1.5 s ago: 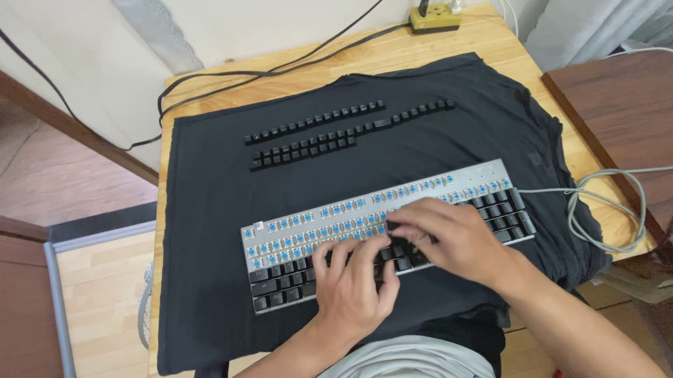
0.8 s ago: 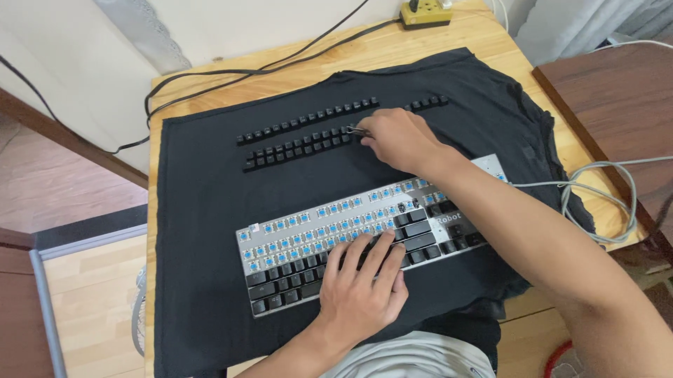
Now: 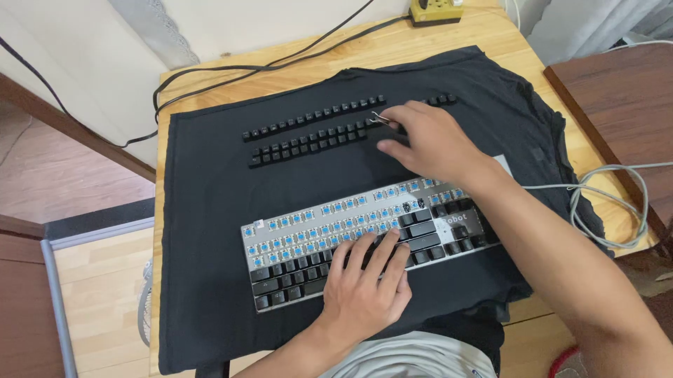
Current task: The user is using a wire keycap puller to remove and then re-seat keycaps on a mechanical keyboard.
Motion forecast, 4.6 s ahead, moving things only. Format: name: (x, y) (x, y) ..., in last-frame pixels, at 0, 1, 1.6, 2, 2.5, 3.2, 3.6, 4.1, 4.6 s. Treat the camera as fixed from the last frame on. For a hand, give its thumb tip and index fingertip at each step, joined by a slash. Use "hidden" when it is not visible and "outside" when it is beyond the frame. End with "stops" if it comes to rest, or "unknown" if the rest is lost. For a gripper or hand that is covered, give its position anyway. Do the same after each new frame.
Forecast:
metal keycap puller: (387, 122) (421, 207) (415, 220) (419, 208) (441, 249) (408, 248) (460, 273) (435, 271) (433, 263)
small black keycap: (407, 219) hidden hidden hidden (404, 249) (390, 264) (394, 252) (394, 261) (402, 265)
left hand: (400, 268)/(405, 249) (409, 272)/(405, 232) (407, 270)/(393, 229) (408, 271)/(395, 228) (419, 270)/(393, 229) (407, 265)/(387, 255) (393, 257)/(392, 240) (402, 266)/(385, 253) (397, 276)/(384, 260)
right hand: (382, 146)/(382, 117) (415, 217)/(410, 210) (408, 224)/(401, 222) (407, 218)/(403, 217) (416, 255)/(410, 244) (400, 253)/(398, 251) (423, 250)/(443, 260) (410, 261)/(401, 255) (406, 277)/(398, 260)

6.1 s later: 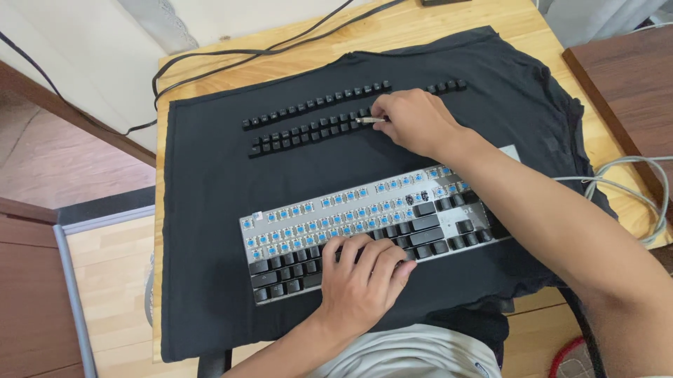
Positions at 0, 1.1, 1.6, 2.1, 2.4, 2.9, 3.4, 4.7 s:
metal keycap puller: (370, 121) (431, 210) (428, 194) (432, 186) (440, 179) (437, 194) (402, 118) (486, 136)
wide black keycap: (424, 209) hidden (423, 208) (418, 205) (416, 197) (413, 188) hidden (396, 115)
left hand: (411, 258)/(399, 257) (416, 227)/(411, 211) (416, 227)/(404, 207) (415, 223)/(410, 204) (417, 207)/(414, 192) (412, 197)/(405, 183) (409, 199)/(407, 173) (423, 217)/(422, 199)
right hand: (378, 125)/(379, 118) (436, 217)/(435, 205) (428, 213)/(434, 201) (423, 202)/(437, 200) (424, 191)/(426, 189) (425, 194)/(415, 180) (414, 121)/(409, 112) (491, 157)/(462, 133)

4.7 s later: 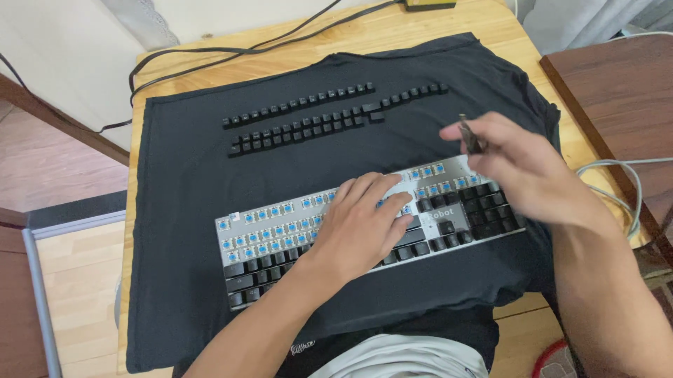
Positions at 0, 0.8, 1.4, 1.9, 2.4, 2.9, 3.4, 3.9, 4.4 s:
metal keycap puller: (469, 136) (451, 188) (435, 213) (479, 194) (437, 215) (449, 199) (486, 229) (449, 227) (442, 205)
small black keycap: (424, 205) (424, 205) hidden hidden (399, 211) (405, 208) (407, 198) (408, 196) (407, 187)
left hand: (407, 219)/(406, 200) (412, 224)/(410, 205) (414, 224)/(409, 198) (414, 225)/(412, 195) (415, 218)/(411, 201) (419, 217)/(411, 198) (408, 209)/(410, 189) (409, 202)/(405, 190) (399, 193)/(399, 171)
right hand: (474, 158)/(446, 134) (437, 195)/(429, 190) (433, 204)/(419, 205) (449, 201)/(443, 201) (424, 208)/(414, 208) (424, 200)/(421, 194) (455, 202)/(453, 208) (421, 202)/(411, 191) (412, 194)/(404, 182)

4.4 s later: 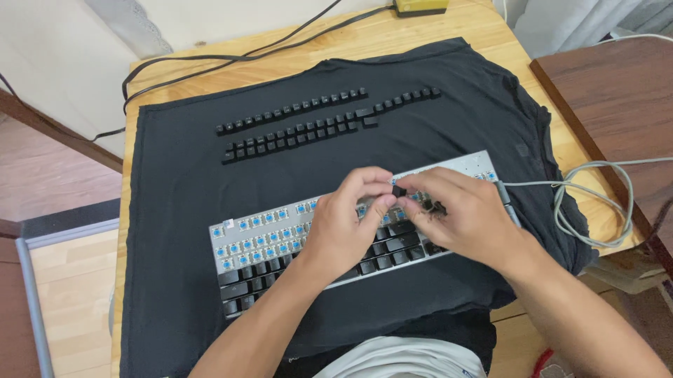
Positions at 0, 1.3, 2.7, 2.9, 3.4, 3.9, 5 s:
metal keycap puller: (433, 209) (409, 102) (452, 192) (458, 198) (447, 203) (453, 193) (445, 213)
small black keycap: (399, 191) (383, 118) stops
small black keycap: hidden (432, 205) (432, 205) (432, 205) hidden hidden (412, 220)
left hand: (391, 197)/(390, 176) (397, 220)/(399, 190) (410, 228)/(413, 218) (411, 229)/(412, 220) (411, 228)/(412, 218) (413, 228)/(415, 220) (418, 229)/(409, 211)
right hand: (404, 199)/(395, 186) (398, 112)/(396, 92) (446, 200)/(438, 199) (440, 215)/(437, 192) (439, 208)/(429, 205) (442, 200)/(433, 203) (428, 213)/(421, 216)

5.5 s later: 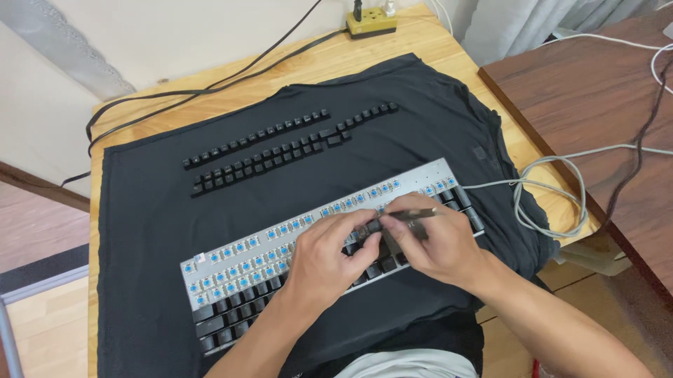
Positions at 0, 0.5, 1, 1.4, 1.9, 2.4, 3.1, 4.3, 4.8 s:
metal keycap puller: (410, 214) (401, 234) (367, 165) (350, 131) (349, 129) (417, 146) (450, 177) (413, 207) (426, 201)
small black keycap: (373, 226) (370, 228) hidden hidden hidden (351, 132) stops
left hand: (381, 233)/(374, 217) (366, 238)/(364, 222) (360, 226)/(347, 197) (361, 229)/(342, 191) (367, 234)/(351, 194) (389, 254)/(387, 222) (408, 254)/(395, 213) (403, 247)/(388, 211) (403, 248)/(390, 210)
right hand: (388, 220)/(387, 212) (379, 232)/(366, 219) (369, 159)/(359, 152) (362, 135)/(351, 126) (355, 133)/(351, 123) (424, 161)/(402, 145) (433, 192)/(431, 185) (405, 211)/(395, 212) (410, 205)/(400, 209)

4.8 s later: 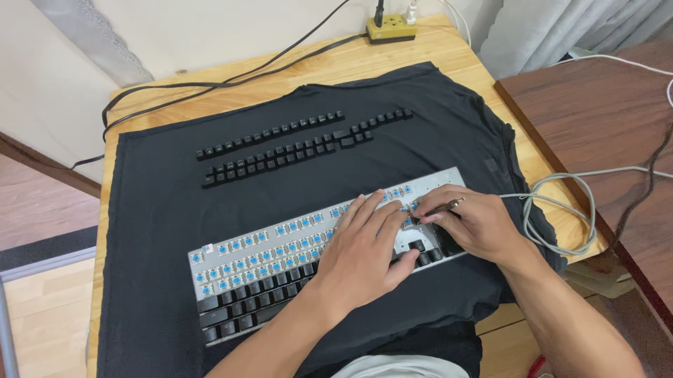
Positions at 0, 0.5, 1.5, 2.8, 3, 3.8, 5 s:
metal keycap puller: (442, 208) (488, 226) (471, 231) (392, 127) (378, 124) (402, 120) (459, 190)
small black keycap: hidden hidden (395, 222) hidden hidden (376, 130) (376, 130)
left hand: (415, 252)/(404, 214) (421, 250)/(407, 209) (403, 224)/(405, 206) (396, 231)/(403, 217) (396, 234)/(402, 218) (399, 235)/(402, 221) (426, 226)/(420, 201)
right hand: (424, 210)/(414, 213) (444, 231)/(443, 227) (431, 208)/(435, 222) (390, 134)/(386, 122) (380, 132)/(382, 125) (391, 131)/(390, 114) (440, 200)/(439, 193)

